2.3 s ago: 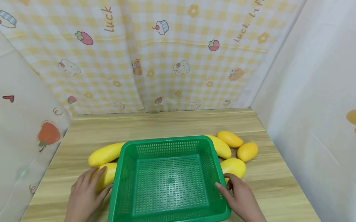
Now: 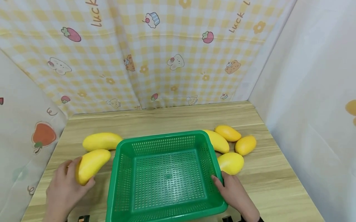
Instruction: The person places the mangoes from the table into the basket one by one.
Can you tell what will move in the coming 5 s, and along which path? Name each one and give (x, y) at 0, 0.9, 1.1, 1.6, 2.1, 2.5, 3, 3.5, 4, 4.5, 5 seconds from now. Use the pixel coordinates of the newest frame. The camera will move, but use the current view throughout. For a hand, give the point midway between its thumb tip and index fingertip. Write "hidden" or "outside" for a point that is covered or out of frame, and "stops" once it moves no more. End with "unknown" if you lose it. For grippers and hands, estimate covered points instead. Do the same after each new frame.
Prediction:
long curved yellow mango: (92, 164) (101, 156) (109, 153) (129, 148) (142, 147) (149, 147) (153, 150) (155, 152) (156, 154) (156, 157) (155, 159)
left hand: (84, 171) (90, 160) (98, 156) (119, 150) (135, 150) (143, 150) (148, 152) (150, 153) (154, 157) (154, 159) (153, 162)

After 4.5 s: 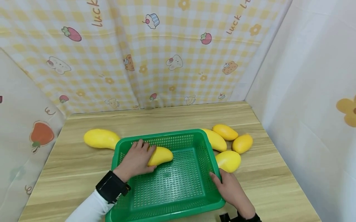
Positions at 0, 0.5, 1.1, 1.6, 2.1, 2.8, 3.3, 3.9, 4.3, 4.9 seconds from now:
long curved yellow mango: (155, 155) (154, 158) (150, 159) (149, 161) stops
left hand: (153, 158) (153, 161) (149, 161) (150, 163) (150, 163) (140, 153) (110, 136) (97, 139) (96, 139) (100, 141)

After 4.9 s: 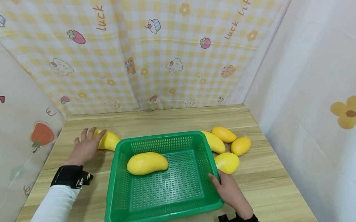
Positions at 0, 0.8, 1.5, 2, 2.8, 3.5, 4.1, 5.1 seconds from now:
long curved yellow mango: (104, 140) (105, 140) (106, 139) (104, 142) (105, 141) (112, 140) (130, 154) (150, 172)
left hand: (100, 142) (98, 137) (102, 140) (101, 144) (96, 144) (104, 142) (122, 155) (146, 174)

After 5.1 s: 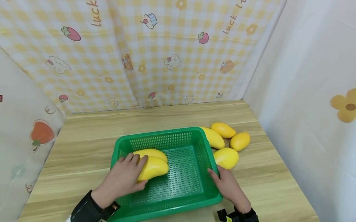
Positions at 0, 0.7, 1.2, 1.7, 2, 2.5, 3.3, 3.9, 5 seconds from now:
long curved yellow mango: (149, 168) (151, 172) (153, 174) (150, 176) (150, 176) (150, 176) (150, 176) (150, 176) (148, 178)
left hand: (145, 171) (148, 176) (151, 179) (148, 181) (149, 182) (148, 184) (147, 180) (147, 183) (137, 172)

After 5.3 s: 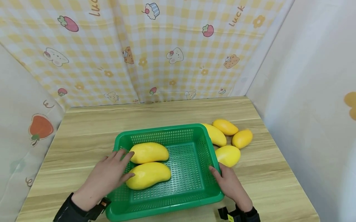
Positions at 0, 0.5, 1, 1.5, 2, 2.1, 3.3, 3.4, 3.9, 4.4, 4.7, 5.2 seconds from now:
left hand: (131, 166) (121, 158) (112, 158) (114, 160) (115, 165) stops
right hand: (207, 168) (207, 167) (207, 168) (207, 167) (207, 167) (207, 167) (207, 167) (207, 166) (210, 169) (233, 164) (241, 160) (231, 161)

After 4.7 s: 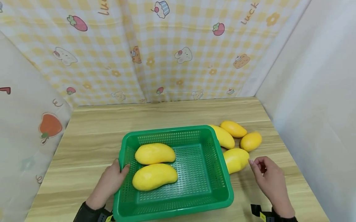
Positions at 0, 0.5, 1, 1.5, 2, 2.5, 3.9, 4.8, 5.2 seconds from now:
large bright yellow mango: (234, 160) (234, 160) (233, 161) (231, 160) (229, 159) (229, 159) (242, 148) (213, 143) (202, 143)
right hand: (251, 165) (240, 165) (234, 165) (234, 163) (230, 161) (230, 161) (248, 153) (218, 146) (206, 146)

